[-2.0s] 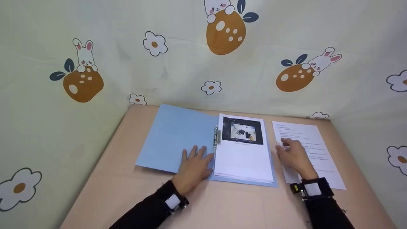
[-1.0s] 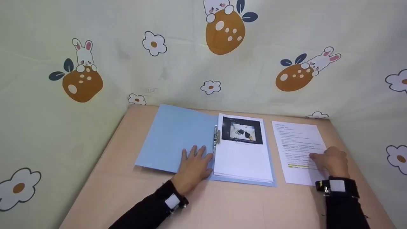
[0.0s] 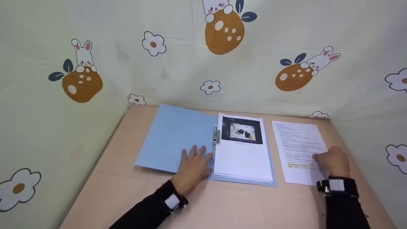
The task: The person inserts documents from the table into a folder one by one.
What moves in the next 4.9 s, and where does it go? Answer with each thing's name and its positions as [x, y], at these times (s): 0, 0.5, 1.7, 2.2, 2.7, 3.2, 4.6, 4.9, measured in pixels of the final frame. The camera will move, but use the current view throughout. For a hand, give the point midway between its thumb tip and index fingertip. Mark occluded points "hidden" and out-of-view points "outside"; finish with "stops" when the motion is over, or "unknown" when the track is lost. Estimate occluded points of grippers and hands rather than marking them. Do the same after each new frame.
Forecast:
printed sheet with yellow highlight: [305, 151] [304, 151] [303, 144] [298, 136] [287, 135] [275, 139] [255, 143] [250, 142]
right hand: [319, 159] [321, 162] [327, 150] [321, 147] [308, 143] [298, 144] [274, 142] [270, 142]

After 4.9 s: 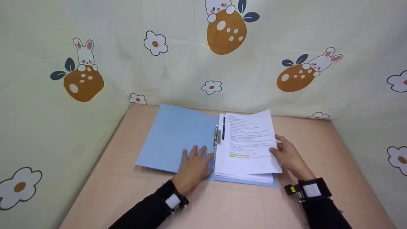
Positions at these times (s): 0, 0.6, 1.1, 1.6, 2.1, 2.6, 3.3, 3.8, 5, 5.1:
printed sheet with yellow highlight: [251, 142] [246, 143] [244, 144] stops
right hand: [270, 143] [265, 145] [261, 146] [262, 149] [262, 149] [265, 147] [256, 140] [234, 133] [211, 129] [211, 129]

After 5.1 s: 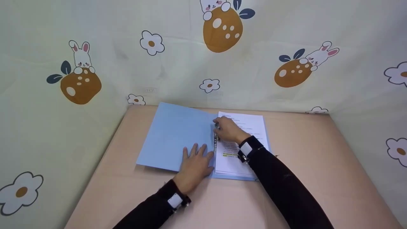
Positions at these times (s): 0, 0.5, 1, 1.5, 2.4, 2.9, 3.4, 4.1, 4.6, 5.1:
right hand: [211, 127] [212, 124] [211, 130] [210, 136] [212, 142] [214, 147] [214, 149] stops

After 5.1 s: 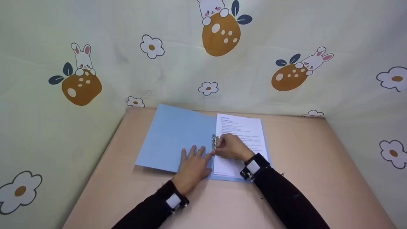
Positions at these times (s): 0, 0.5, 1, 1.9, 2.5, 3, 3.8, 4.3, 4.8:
light blue folder with metal clip: [207, 144] [207, 144] [207, 144] [207, 144] [207, 144] [207, 144] [210, 144] [210, 142] [215, 141]
left hand: [209, 163] [209, 164] [208, 164] [208, 164] [203, 159] [178, 140] [153, 136] [153, 127] [166, 121]
right hand: [213, 152] [226, 145] [251, 142] [263, 149] stops

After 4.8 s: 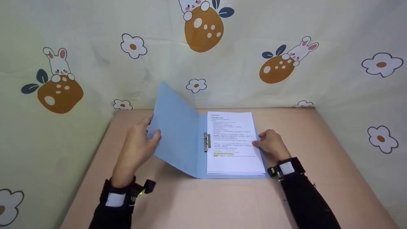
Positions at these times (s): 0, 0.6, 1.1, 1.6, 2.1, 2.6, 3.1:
light blue folder with metal clip: [206, 140] [215, 139] [224, 137] [232, 136] [233, 141] stops
left hand: [153, 123] [188, 132] [209, 148] [216, 159] [217, 163] stops

